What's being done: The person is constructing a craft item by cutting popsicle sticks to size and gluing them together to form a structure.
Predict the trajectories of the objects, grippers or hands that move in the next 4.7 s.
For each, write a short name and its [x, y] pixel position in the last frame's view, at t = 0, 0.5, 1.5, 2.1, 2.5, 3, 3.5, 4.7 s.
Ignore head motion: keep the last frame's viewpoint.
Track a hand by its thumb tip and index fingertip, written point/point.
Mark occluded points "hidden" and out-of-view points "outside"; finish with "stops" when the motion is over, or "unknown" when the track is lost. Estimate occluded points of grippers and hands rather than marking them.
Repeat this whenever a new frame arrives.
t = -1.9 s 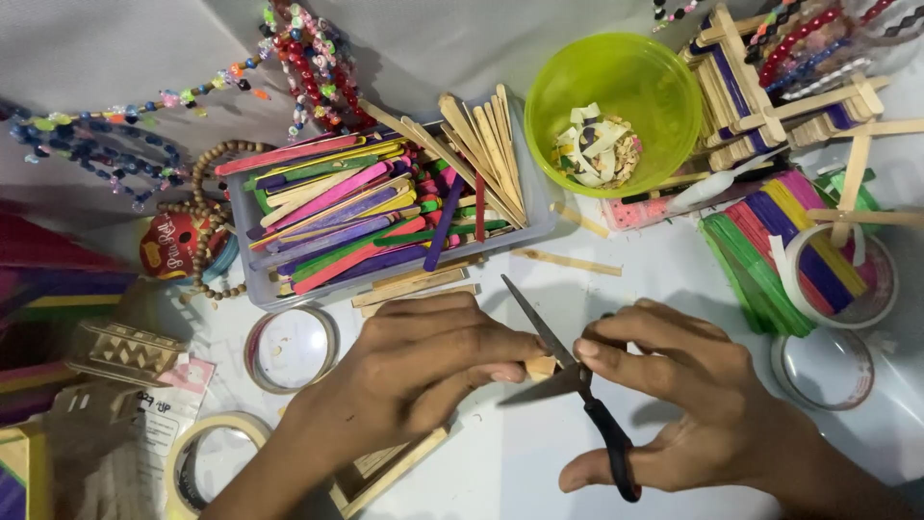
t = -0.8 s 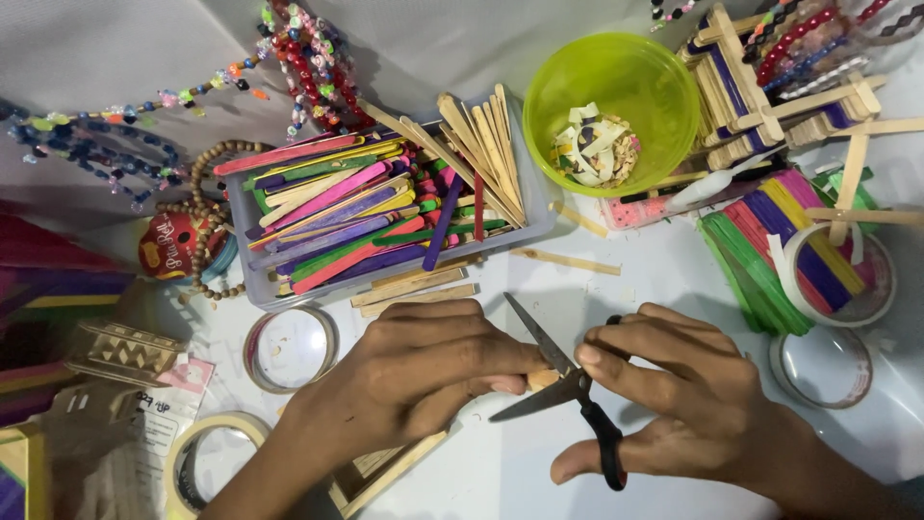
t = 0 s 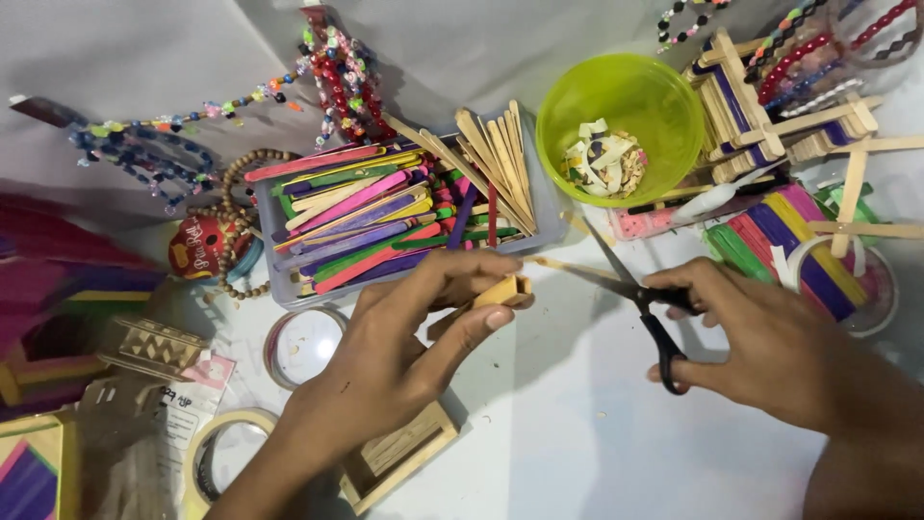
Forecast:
black scissors with red-lined handles: [640, 295] [619, 333] stops
square tube of glued popsicle sticks: [488, 300] [508, 336] [507, 358] [545, 328] [587, 346] [599, 368] [603, 375] [597, 379]
short plain popsicle stick piece: [580, 227] [580, 227] [580, 227] [662, 297] [643, 342] [629, 370] [628, 379] [622, 384]
left hand: [501, 314]/[513, 268] [496, 303]/[492, 275] [544, 372]/[531, 345] [595, 360]/[585, 318] [604, 366]/[633, 320] [613, 386]/[630, 363] [612, 393]/[625, 365] [597, 381]/[597, 360]
right hand: [657, 385]/[654, 291] [558, 417]/[551, 316] [594, 261]/[588, 239] [647, 309]/[647, 288] [670, 348]/[697, 341] [643, 369]/[645, 350] [637, 379]/[643, 364] [632, 384]/[636, 366]

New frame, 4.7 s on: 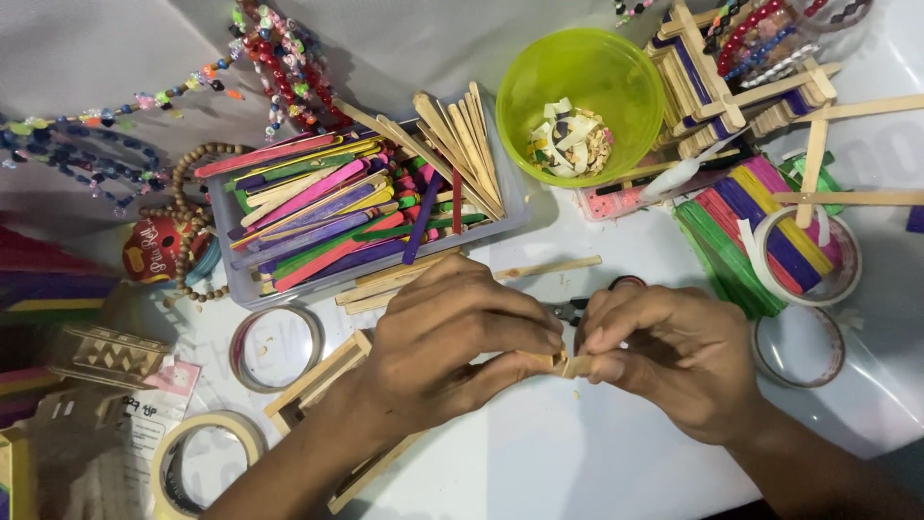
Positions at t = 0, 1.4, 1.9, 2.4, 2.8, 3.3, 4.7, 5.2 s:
square tube of glued popsicle sticks: [552, 361] [551, 364] [555, 361] [559, 368] [514, 342] [460, 311] [504, 331] [488, 329]
short plain popsicle stick piece: [580, 365] hidden hidden hidden hidden [594, 348] [634, 404] [634, 398]
left hand: [551, 364]/[553, 342] [580, 380]/[581, 350] [578, 371]/[580, 346] [575, 373]/[565, 354] [570, 362]/[544, 370] [557, 362]/[567, 369] [595, 450]/[576, 460] [595, 439]/[574, 456]
right hand: [596, 365]/[599, 346] [586, 360]/[590, 347] [585, 356]/[594, 343] [579, 365]/[591, 354] [583, 376]/[589, 355] [586, 375]/[598, 340] [601, 436]/[605, 374] [616, 436]/[635, 369]

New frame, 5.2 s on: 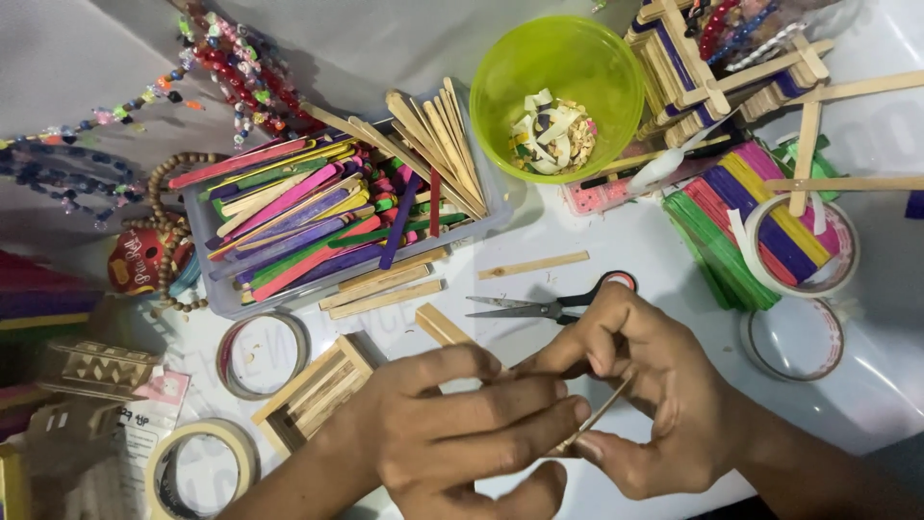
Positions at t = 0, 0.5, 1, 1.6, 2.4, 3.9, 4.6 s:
square tube of glued popsicle sticks: [455, 339] [531, 287] [538, 254] [543, 263] [556, 260] [579, 260] [573, 264]
short plain popsicle stick piece: [601, 410] [627, 359] [603, 351] hidden hidden hidden [558, 383]
left hand: [561, 453]/[539, 471] [574, 387]/[510, 339] [559, 372]/[548, 350] [521, 354]/[516, 346] [533, 353]/[528, 342] [542, 358]/[552, 335] [542, 361]/[549, 337]
right hand: [587, 447]/[608, 376] [611, 379]/[654, 321] [578, 365]/[637, 320] [554, 371]/[600, 318] [551, 359]/[552, 310] [576, 369]/[577, 315] [567, 374]/[571, 320]

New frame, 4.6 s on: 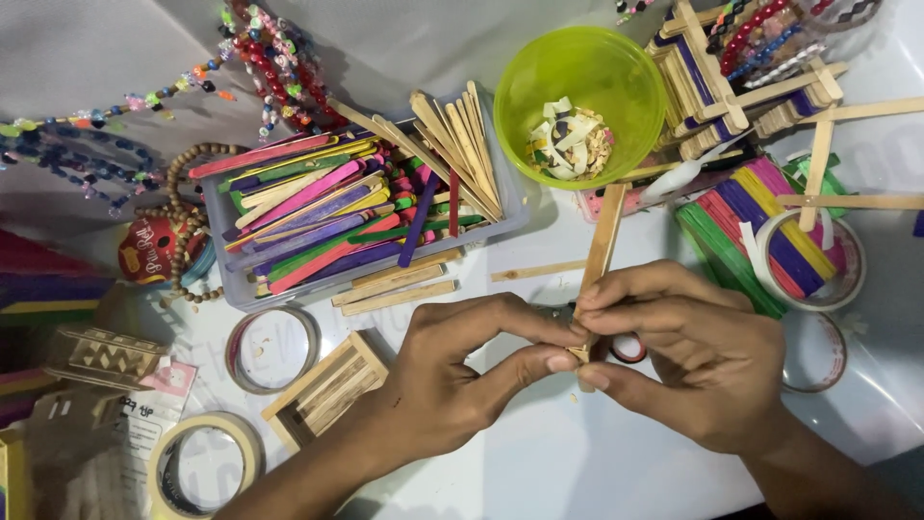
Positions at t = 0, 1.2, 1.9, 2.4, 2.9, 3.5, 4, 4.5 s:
square tube of glued popsicle sticks: [599, 267] [557, 276] [496, 286] [478, 285] stops
left hand: [569, 361]/[575, 337] [559, 353]/[561, 343] [505, 360]/[512, 339] [487, 331]/[496, 315] stops
right hand: [586, 376]/[593, 322] [569, 374]/[571, 311] [519, 370]/[507, 320] [505, 354]/[495, 303] [503, 359]/[501, 307] [499, 353]/[499, 305] [499, 344]/[508, 320] [504, 344]/[504, 329]

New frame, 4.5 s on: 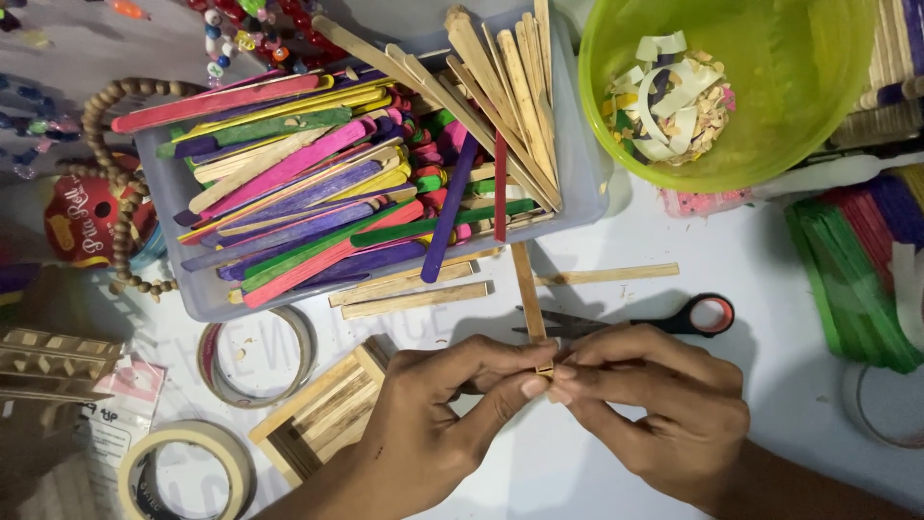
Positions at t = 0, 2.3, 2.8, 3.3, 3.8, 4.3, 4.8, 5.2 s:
left hand: [539, 385]/[549, 355] [526, 389]/[526, 367] [521, 385]/[532, 353] [521, 381]/[527, 361] [521, 380]/[530, 355] [532, 385]/[535, 356] [530, 386]/[536, 359] [520, 388]/[530, 365]

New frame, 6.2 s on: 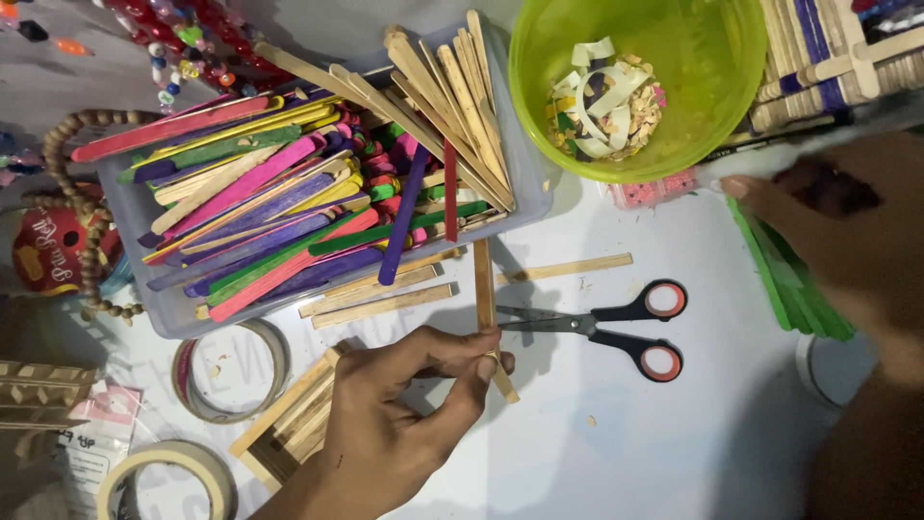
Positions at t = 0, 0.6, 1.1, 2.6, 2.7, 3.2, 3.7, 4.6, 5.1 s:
white glue bottle with thin nozzle: [758, 163] [734, 276] [748, 325] [735, 386] [734, 387] [736, 396] stops
left hand: [486, 364]/[491, 351] [482, 358]/[487, 342] [473, 352]/[479, 334] stops
right hand: [733, 180]/[801, 231] [695, 295]/[678, 269] [696, 355]/[738, 350] [669, 380]/[735, 382] [670, 381]/[738, 385] [666, 390]/[740, 393] [668, 386]/[745, 400] [673, 398]/[740, 401] [670, 386]/[736, 398]

